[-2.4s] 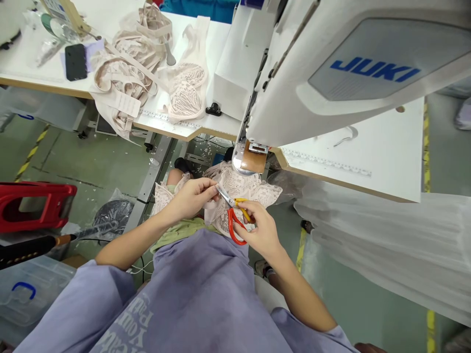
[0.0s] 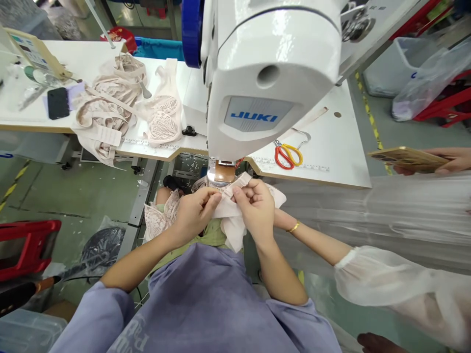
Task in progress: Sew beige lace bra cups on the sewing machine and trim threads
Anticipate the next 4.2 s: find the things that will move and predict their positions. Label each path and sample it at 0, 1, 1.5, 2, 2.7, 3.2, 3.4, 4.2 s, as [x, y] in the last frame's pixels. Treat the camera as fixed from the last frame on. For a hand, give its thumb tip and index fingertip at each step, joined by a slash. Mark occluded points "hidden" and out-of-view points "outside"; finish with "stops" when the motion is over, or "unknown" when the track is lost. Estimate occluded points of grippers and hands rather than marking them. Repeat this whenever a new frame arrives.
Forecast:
beige lace bra: [233, 208] [235, 187] [236, 187] [236, 188] [226, 191] [226, 194] [227, 194] [224, 204]
left hand: [218, 195]/[217, 201] [219, 176]/[220, 175] [220, 174]/[219, 174] [219, 174]/[219, 174] [211, 175]/[213, 174] [213, 173]/[217, 176] [214, 173]/[217, 176] [216, 192]/[214, 187]
right hand: [235, 188]/[240, 189] [234, 154]/[235, 160] [234, 154]/[234, 161] [234, 155]/[233, 160] [229, 158]/[227, 157] [225, 167]/[223, 167] [227, 165]/[224, 165] [239, 191]/[238, 194]

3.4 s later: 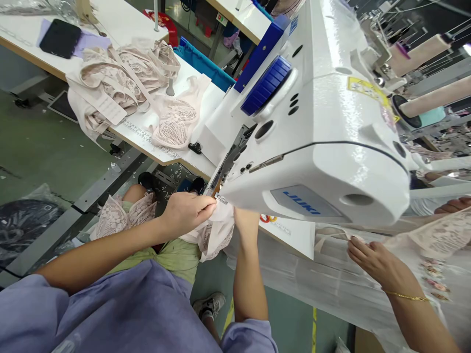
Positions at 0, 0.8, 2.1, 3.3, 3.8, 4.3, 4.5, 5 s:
beige lace bra: [213, 228] [207, 238] [196, 233] hidden hidden hidden [221, 246] [211, 250]
left hand: [211, 204]/[212, 206] [206, 225]/[204, 216] unknown
right hand: [223, 198]/[220, 197] [226, 230]/[223, 231] [204, 266]/[206, 248] unknown

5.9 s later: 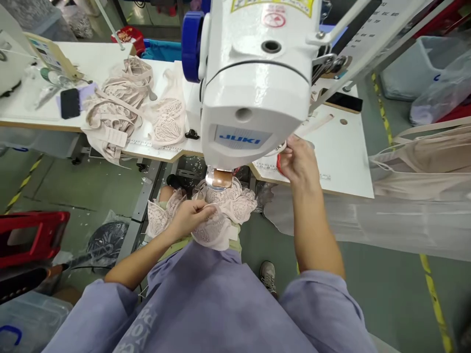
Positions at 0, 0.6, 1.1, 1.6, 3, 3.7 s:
beige lace bra: [221, 216] [215, 224] [221, 220] [230, 210] [248, 227] [249, 226]
beige bra strap: [278, 149] [249, 192] [228, 208] [242, 186] [268, 194] [269, 196]
left hand: [214, 208]/[201, 219] [215, 216]/[194, 224] [222, 216]/[205, 224] [218, 209]/[227, 202] [222, 205]/[234, 198] [231, 205]/[229, 199]
right hand: [286, 138]/[283, 140] [243, 199]/[245, 183] [219, 219]/[215, 215] [238, 185]/[232, 185] [277, 192]/[260, 190] [275, 193]/[263, 193]

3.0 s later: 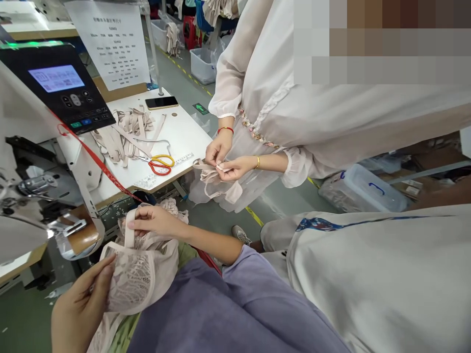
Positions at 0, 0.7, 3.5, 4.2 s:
beige lace bra: [140, 270] [141, 268] [95, 276] [105, 265]
left hand: [106, 273]/[115, 254] [112, 266]/[114, 258] [74, 259]/[90, 247] [70, 268]/[85, 256]
right hand: [127, 226]/[126, 229] [129, 227]/[132, 228] [78, 226]/[83, 226] [69, 223]/[75, 221]

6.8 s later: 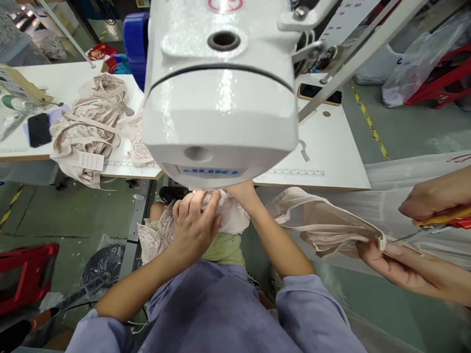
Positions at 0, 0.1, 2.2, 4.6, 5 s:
beige lace bra: [222, 210] [223, 210] [251, 233] [230, 236] [220, 230]
beige bra strap: hidden hidden [224, 225] [141, 209] [176, 233]
left hand: [217, 215]/[217, 194] [215, 215]/[215, 194] [228, 237]/[216, 238] [79, 181]/[83, 192] [156, 207]/[152, 217]
right hand: [218, 169]/[222, 172] [219, 169]/[221, 171] [233, 255]/[225, 250] [242, 257]/[238, 257] [233, 242]/[233, 239]

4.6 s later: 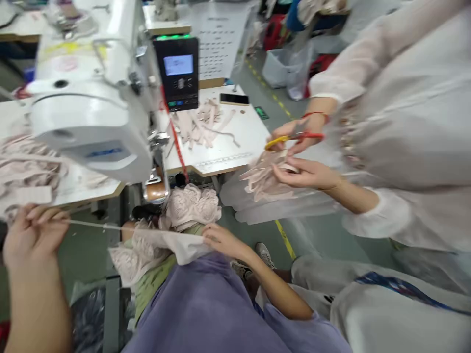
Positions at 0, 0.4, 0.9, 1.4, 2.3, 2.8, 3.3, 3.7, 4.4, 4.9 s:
beige lace bra: [188, 224] [178, 221] [175, 221] [175, 218] [175, 218] [168, 224] [165, 222] [166, 220] [167, 220] [170, 216]
beige bra strap: [99, 226] [136, 235] hidden hidden hidden hidden hidden hidden hidden hidden
left hand: [21, 213]/[26, 221] [111, 217]/[109, 227] [165, 236]/[167, 241] [168, 237]/[163, 248] [168, 234]/[177, 228] [169, 247]/[168, 255] [158, 230]/[164, 232] [162, 230]/[166, 228] [167, 239]/[170, 244] [167, 232]/[165, 241]
right hand: [202, 238]/[202, 241] [195, 229]/[196, 228] [173, 224]/[170, 229] [172, 234]/[173, 236] [173, 230]/[175, 232] [173, 250]/[174, 246] [171, 235]/[166, 235] [169, 230]/[166, 231] [175, 237]/[174, 239] [176, 232]/[176, 233]

